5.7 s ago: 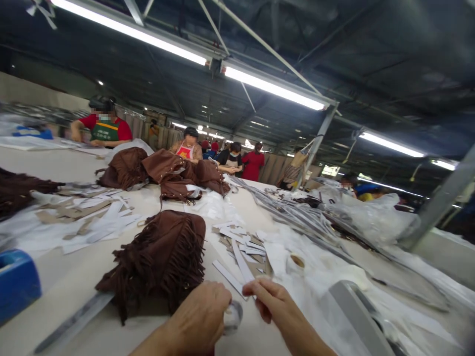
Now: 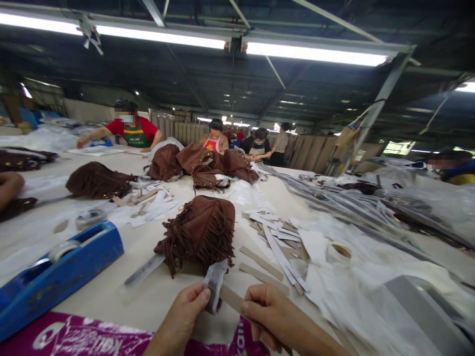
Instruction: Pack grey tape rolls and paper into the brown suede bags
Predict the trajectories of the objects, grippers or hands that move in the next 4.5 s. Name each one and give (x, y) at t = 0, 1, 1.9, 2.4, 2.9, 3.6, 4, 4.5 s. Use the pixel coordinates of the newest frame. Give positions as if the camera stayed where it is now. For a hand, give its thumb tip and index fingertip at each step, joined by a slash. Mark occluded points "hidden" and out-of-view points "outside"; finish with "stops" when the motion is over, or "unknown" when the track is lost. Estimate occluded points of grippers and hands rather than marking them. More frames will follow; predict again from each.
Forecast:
tan cardboard strip: (242, 307) hidden (218, 279) (224, 297) (221, 309) hidden hidden hidden
short grey wrapped strap: (215, 285) (218, 290) (225, 269) (221, 272) (219, 277) (212, 275) (210, 278) (209, 279)
left hand: (215, 287)/(216, 302) (211, 298)/(214, 300) (215, 281)/(213, 287) (210, 281)/(210, 288) (211, 280)/(208, 295) (207, 288)/(211, 289) (205, 294)/(209, 294) (205, 292)/(208, 296)
right hand: (241, 309)/(248, 318) (217, 303)/(209, 308) unknown

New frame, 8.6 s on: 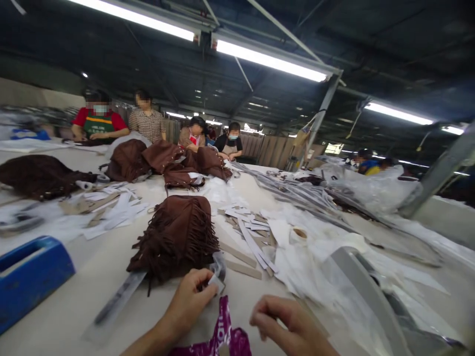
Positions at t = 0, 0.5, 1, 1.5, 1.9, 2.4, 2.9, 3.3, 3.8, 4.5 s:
brown fringed suede bag: (178, 235) (178, 235) (178, 235) (178, 235) (178, 235) (178, 235) (178, 235) (178, 235) (186, 232) (159, 219)
short grey wrapped strap: (217, 273) (216, 271) (215, 271) (218, 274) (219, 276) (216, 273) (218, 272) (218, 269) (207, 236) (197, 202)
left hand: (217, 286)/(218, 294) (214, 287)/(218, 294) (213, 279)/(213, 292) (216, 282)/(215, 297) (217, 282)/(220, 294) (213, 280)/(213, 299) (214, 289)/(212, 279) (213, 281)/(212, 290) (170, 260)/(178, 242) (160, 217)/(159, 214)
right hand: (258, 318)/(262, 337) (222, 290)/(225, 304) (224, 297)/(220, 297) (221, 294)/(220, 282) (218, 285)/(221, 280) (220, 289)/(230, 268) (218, 284)/(215, 277) (217, 275)/(211, 284) unknown

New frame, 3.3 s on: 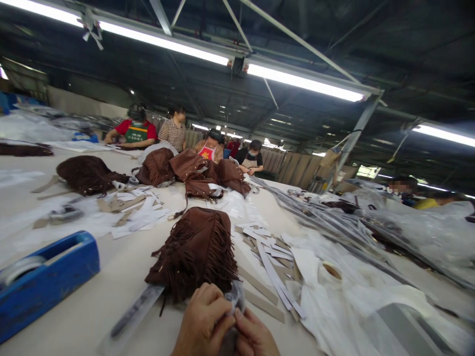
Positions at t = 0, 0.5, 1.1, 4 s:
brown fringed suede bag: (197, 251) (205, 247) (180, 229) (176, 229)
short grey wrapped strap: (237, 299) (225, 256) (215, 217) (226, 231)
long grey wrapped strap: (137, 311) (137, 311) (137, 311) outside
left hand: (231, 312)/(228, 322) (188, 278)/(197, 259) (182, 227)/(181, 224) (185, 286)/(196, 288)

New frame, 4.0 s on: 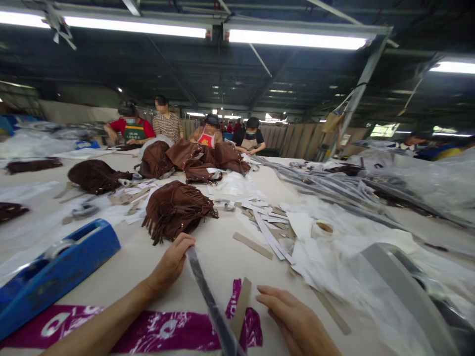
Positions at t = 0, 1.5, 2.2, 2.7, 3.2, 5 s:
brown fringed suede bag: (177, 210) (177, 210) (174, 214) (178, 216) (180, 213) (174, 201)
long grey wrapped strap: (211, 305) (206, 285) (208, 266) (209, 255) (203, 251) (280, 286)
left hand: (187, 249)/(197, 250) (188, 249)/(199, 248) (175, 247)/(178, 247) (182, 237)/(188, 239) (185, 231)/(187, 236) unknown
right hand: (269, 314)/(252, 301) (337, 311)/(329, 308) unknown

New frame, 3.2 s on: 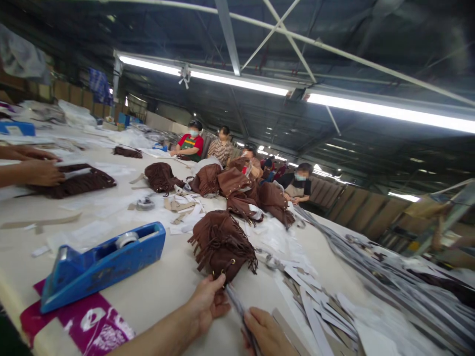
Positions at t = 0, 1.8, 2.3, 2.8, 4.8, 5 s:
brown fringed suede bag: (222, 244) (222, 230) stops
long grey wrapped strap: (242, 314) outside outside outside hidden hidden

